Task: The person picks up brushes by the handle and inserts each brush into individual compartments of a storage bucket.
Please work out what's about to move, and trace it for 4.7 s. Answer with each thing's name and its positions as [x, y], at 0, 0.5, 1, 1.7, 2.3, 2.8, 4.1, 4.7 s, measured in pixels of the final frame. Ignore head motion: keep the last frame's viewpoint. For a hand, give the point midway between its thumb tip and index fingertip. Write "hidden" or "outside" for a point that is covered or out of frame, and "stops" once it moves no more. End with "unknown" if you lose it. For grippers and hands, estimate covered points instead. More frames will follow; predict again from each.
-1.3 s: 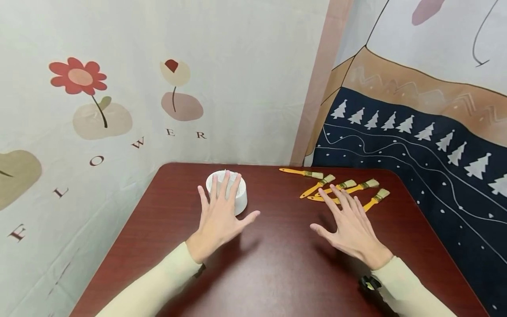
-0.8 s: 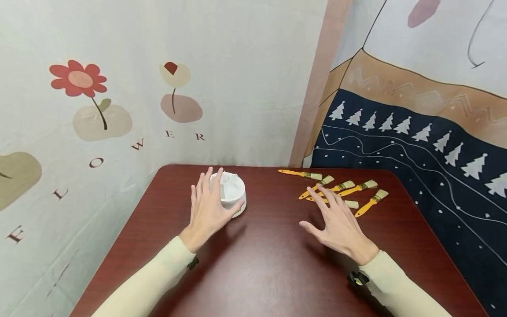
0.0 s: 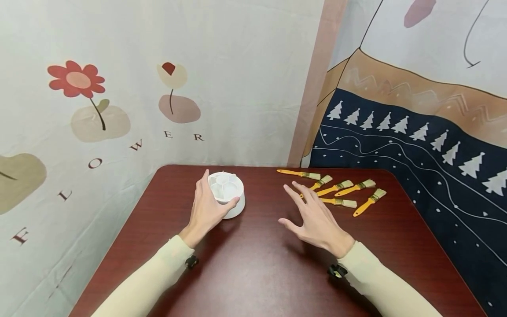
white round compartment bucket: [227, 194] [229, 194] [236, 196] [246, 200] [252, 203] [259, 204] [274, 207] [275, 208]
left hand: [215, 184] [218, 187] [225, 188] [235, 193] [241, 195] [247, 197] [262, 201] [264, 201]
right hand: [276, 204] [264, 203] [258, 200] [253, 199] [256, 204] [263, 206] [280, 210] [281, 210]

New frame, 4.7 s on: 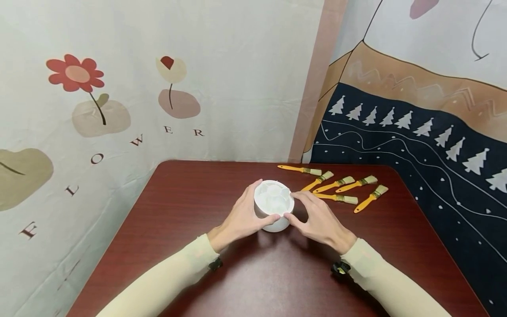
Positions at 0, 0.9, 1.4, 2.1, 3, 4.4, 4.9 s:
right hand: [281, 206] [294, 196] [302, 195] [314, 195] [322, 197] [329, 199] [328, 199]

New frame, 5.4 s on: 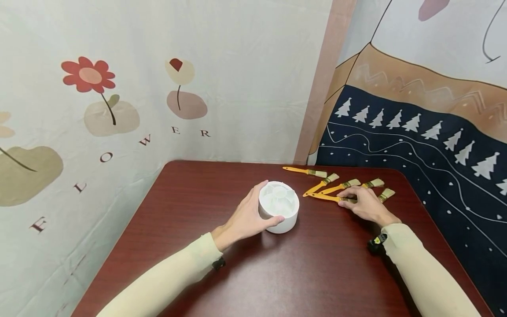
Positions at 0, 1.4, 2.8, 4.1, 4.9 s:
yellow-handled paintbrush: [334, 199] [330, 189] [328, 182] [296, 190] [289, 199]
right hand: [332, 201] [330, 191] [324, 184] [290, 193] [284, 203]

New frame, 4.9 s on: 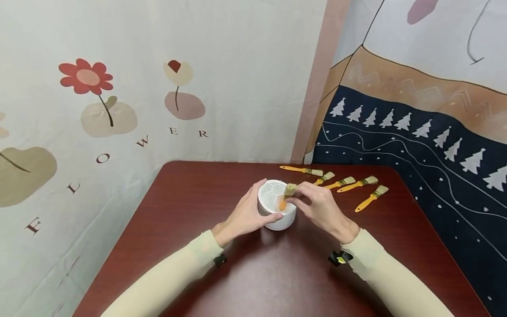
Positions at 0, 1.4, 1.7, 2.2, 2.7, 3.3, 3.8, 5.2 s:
yellow-handled paintbrush: [287, 196] [279, 207] [276, 208] stops
right hand: [282, 201] [274, 214] [275, 211] [285, 205] [305, 191] [316, 182] [307, 176] [300, 172]

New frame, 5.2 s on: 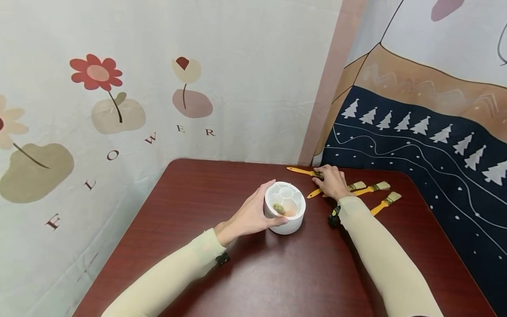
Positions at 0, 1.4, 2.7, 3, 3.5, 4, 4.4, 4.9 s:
yellow-handled paintbrush: [309, 173] [308, 175] [317, 176] [317, 176] [323, 174] [323, 175] stops
right hand: [308, 174] [307, 176] [312, 174] [314, 174] [320, 171] stops

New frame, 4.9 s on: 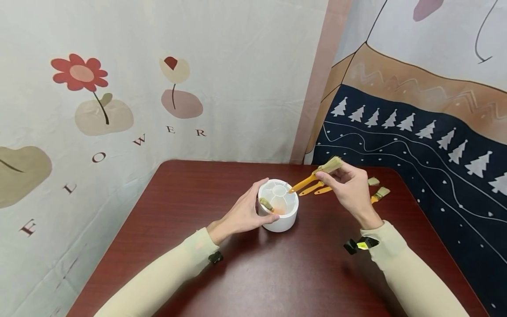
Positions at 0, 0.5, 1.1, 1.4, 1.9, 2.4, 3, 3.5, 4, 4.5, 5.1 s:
yellow-handled paintbrush: [315, 175] [313, 178] [309, 181] [306, 183] [303, 185] [299, 187] [294, 194] [293, 199] [293, 207] [290, 211] [289, 212]
right hand: [313, 171] [311, 174] [305, 178] [302, 180] [297, 183] [293, 188] [286, 198] [284, 206] [284, 212] [285, 214] [298, 207]

